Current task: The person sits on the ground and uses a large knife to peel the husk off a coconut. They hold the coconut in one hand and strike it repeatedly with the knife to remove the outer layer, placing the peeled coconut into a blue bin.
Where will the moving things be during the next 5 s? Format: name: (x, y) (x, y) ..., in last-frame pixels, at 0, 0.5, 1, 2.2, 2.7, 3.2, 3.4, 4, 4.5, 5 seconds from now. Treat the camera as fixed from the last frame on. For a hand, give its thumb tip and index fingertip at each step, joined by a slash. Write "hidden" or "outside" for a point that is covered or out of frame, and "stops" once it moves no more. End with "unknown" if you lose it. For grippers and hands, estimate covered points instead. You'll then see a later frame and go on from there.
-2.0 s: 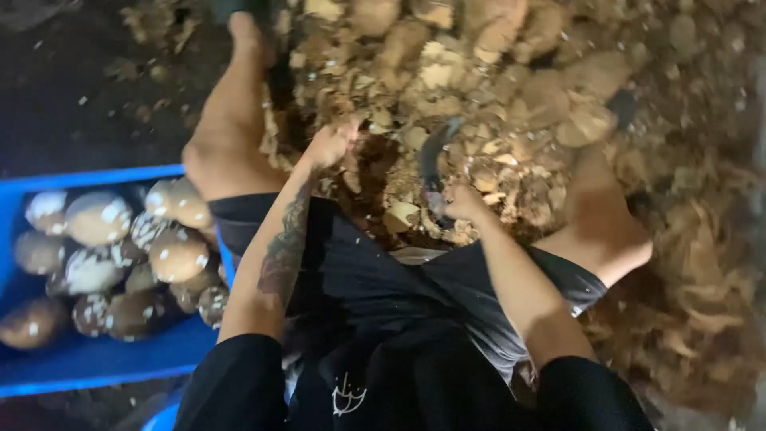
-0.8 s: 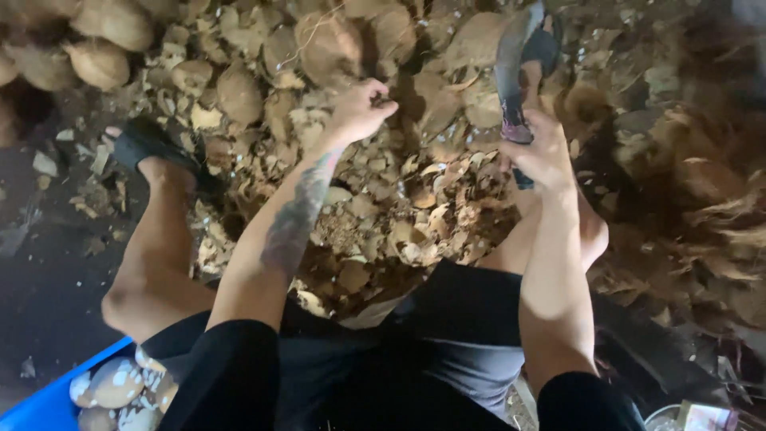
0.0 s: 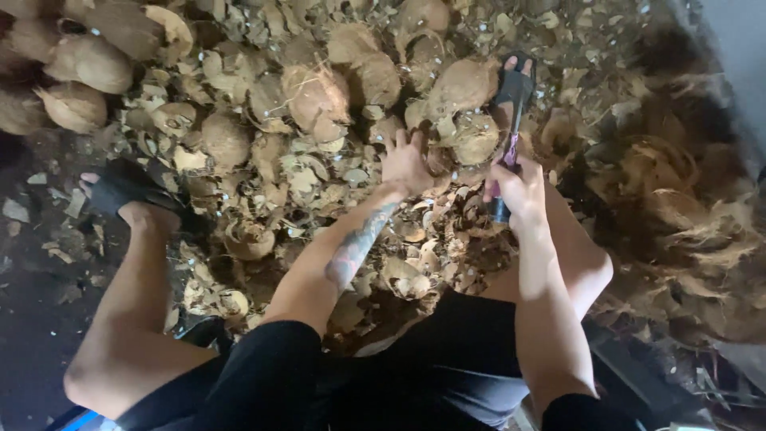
curved knife with purple handle: (512, 138) (332, 176) (339, 262) (313, 311) (309, 322) (327, 309) (321, 318) (336, 293) (353, 210) (344, 200)
brown coconut: (425, 158) (276, 265) (287, 288) (260, 274) (271, 274) (271, 267) (273, 267) (241, 282) (286, 291) (293, 322)
left hand: (443, 182)/(421, 143) (284, 239)/(272, 218) (249, 261)/(283, 245) (238, 261)/(244, 245) (238, 264)/(259, 247) (241, 253)/(248, 246) (248, 256)/(256, 245) (209, 285)/(234, 262) (251, 270)/(284, 251) (291, 261)/(316, 257)
right hand: (491, 178)/(490, 174) (309, 221)/(307, 223) (322, 311)/(316, 315) (294, 409)/(293, 410) (312, 380)/(326, 398) (333, 346)/(345, 362) (309, 398)/(313, 402) (327, 362)/(330, 371) (360, 257)/(375, 235) (259, 307)/(273, 316)

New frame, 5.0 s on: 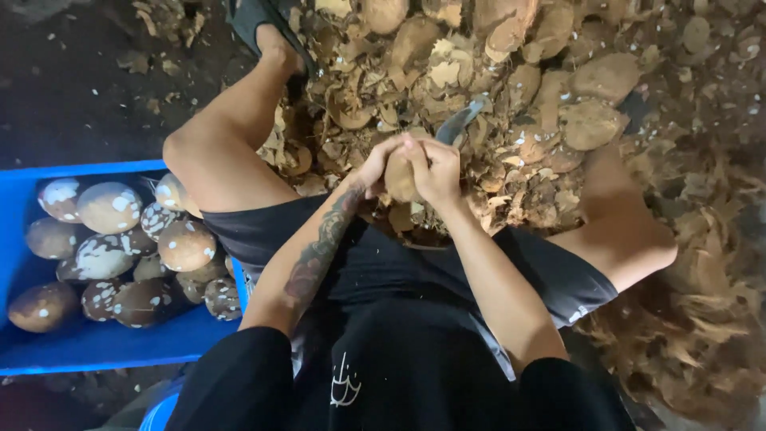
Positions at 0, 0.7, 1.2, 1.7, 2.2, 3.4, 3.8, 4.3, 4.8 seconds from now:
brown coconut: (405, 175) (428, 149) (433, 182) (427, 173) (413, 189) (444, 163) (449, 125) (407, 142) (402, 137)
tuft of coconut husk fibre: hidden hidden hidden hidden hidden (748, 102) (702, 184) hidden hidden
left hand: (401, 135)/(417, 148) (429, 108)/(447, 122) (383, 150)/(423, 129) (411, 147)/(436, 149) (409, 127)/(433, 141) (433, 139)/(445, 138) (445, 94)/(455, 100) (393, 107)/(400, 113) (387, 104)/(403, 110)
right hand: (402, 137)/(399, 157) (531, 69)/(475, 120) (573, 66)/(520, 131) (489, 120)/(479, 121) (418, 122)/(419, 168) outside (755, 211)/(761, 200) (640, 179)/(646, 190) (526, 169)/(519, 169)

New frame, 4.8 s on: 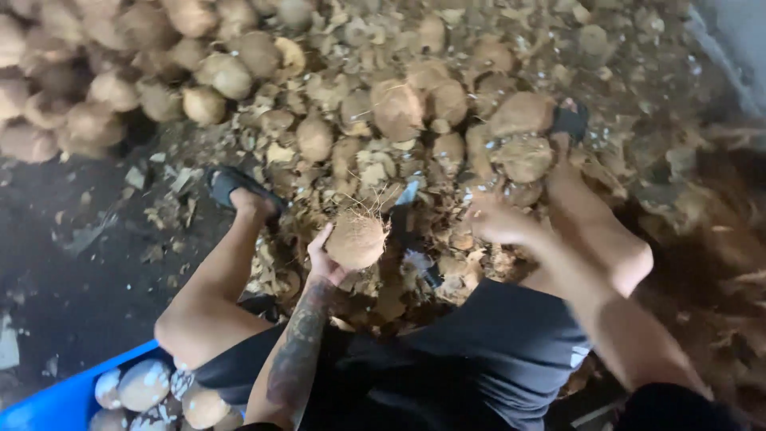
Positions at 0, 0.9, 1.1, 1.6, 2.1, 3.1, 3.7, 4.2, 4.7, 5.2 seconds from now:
curved knife with purple handle: (405, 221) (399, 230) (486, 296) (383, 276) (378, 289) (442, 309) (406, 287) (387, 290) (402, 304) (368, 293)
brown coconut: (356, 239) (332, 236) (333, 246) (336, 241) (333, 245) (339, 247) (337, 245) stops
left hand: (329, 220)/(351, 216) (299, 223)/(334, 219) (310, 231)/(333, 228) (308, 231)/(329, 223) (312, 236)/(327, 228) (314, 232)/(338, 228) (316, 232)/(336, 227) (309, 230)/(330, 221) stops
right hand: (470, 228)/(467, 228) (375, 292)/(379, 293) (357, 342)/(368, 339) (374, 342)/(382, 344) (378, 339)/(386, 346) (368, 354)/(369, 351) (375, 362)/(380, 360) (386, 336)/(390, 347) (393, 326)/(400, 340) (370, 332)/(387, 332)

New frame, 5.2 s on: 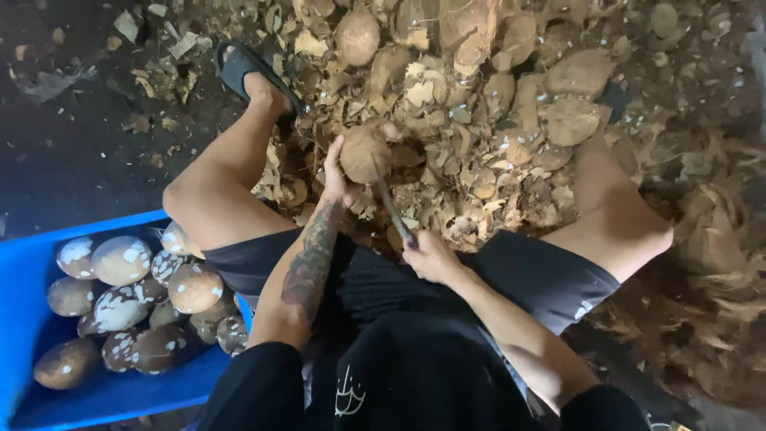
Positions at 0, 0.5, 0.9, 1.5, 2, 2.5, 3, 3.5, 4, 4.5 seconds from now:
curved knife with purple handle: (394, 213) (396, 207) (466, 233) (489, 265) (440, 210) (416, 210) (437, 226) (441, 191) (520, 286) (448, 198)
left hand: (341, 129)/(362, 131) (339, 130)/(356, 131) (343, 129)/(365, 129) (351, 129)/(368, 131) (339, 133)/(362, 128) (336, 136)/(366, 132) (344, 134)/(370, 132) (361, 138)/(377, 148) (350, 134)/(367, 140) (346, 131)/(370, 133)
right hand: (395, 249)/(407, 253) (407, 252)/(415, 251) (413, 266)/(414, 269) (416, 268)/(418, 271) (424, 268)/(428, 269) (424, 253)/(426, 261) (428, 245)/(429, 252) (415, 252)/(420, 262) (418, 251)/(420, 253) (429, 257)/(442, 246)

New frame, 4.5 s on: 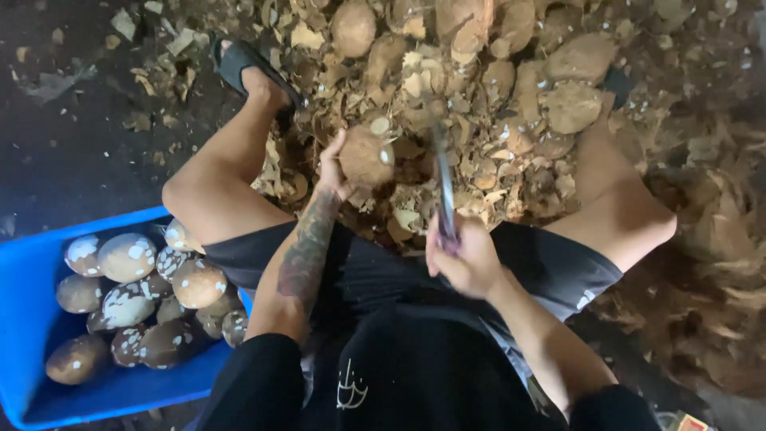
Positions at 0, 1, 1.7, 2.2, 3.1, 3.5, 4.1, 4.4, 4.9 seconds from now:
curved knife with purple handle: (444, 192) (427, 231) (409, 212) (416, 229) (442, 172) (419, 218) (403, 202) (425, 193) (433, 189)
left hand: (342, 129)/(367, 131) (344, 144)/(353, 129) (356, 146)/(366, 144) (342, 137)/(357, 135) (319, 125)/(347, 119) (329, 125)/(355, 124) (330, 128)/(353, 126) (327, 126)/(354, 122) (318, 129)/(349, 124)
right hand: (427, 251)/(439, 239) (413, 242)/(417, 254) (411, 253)/(422, 273) (411, 243)/(414, 247) (427, 232)/(428, 252) (416, 236)/(419, 246) (408, 239)/(415, 238) (418, 242)/(424, 243) (431, 236)/(436, 240)

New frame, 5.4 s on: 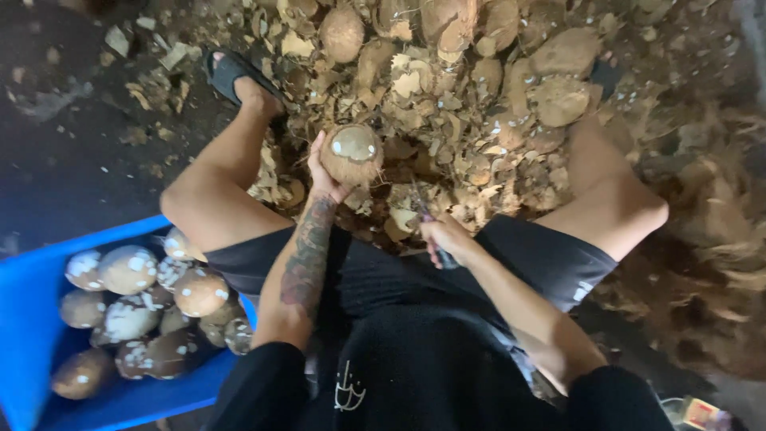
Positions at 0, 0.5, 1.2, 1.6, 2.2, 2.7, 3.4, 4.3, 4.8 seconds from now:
curved knife with purple handle: (424, 213) (411, 179) (394, 197) (407, 197) (420, 163) (429, 183) (405, 193) (408, 187) (417, 183)
brown coconut: (352, 154) (355, 155) (355, 155) (360, 155) (359, 159) (367, 160) (359, 153) (362, 157) (356, 154)
left hand: (322, 130)/(350, 129) (327, 133)/(349, 131) (335, 138)/(352, 133) (342, 135)/(356, 131) (342, 138)/(358, 137) (352, 136)/(368, 142) (335, 134)/(357, 135) (328, 134)/(358, 135) (327, 132)/(352, 132)
right hand: (420, 237)/(423, 241) (403, 234)/(412, 240) (409, 241)/(418, 242) (413, 258)/(417, 267) (419, 220)/(420, 212) (430, 223)/(431, 228) (414, 236)/(421, 242) (406, 227)/(411, 228) (404, 225)/(403, 225)

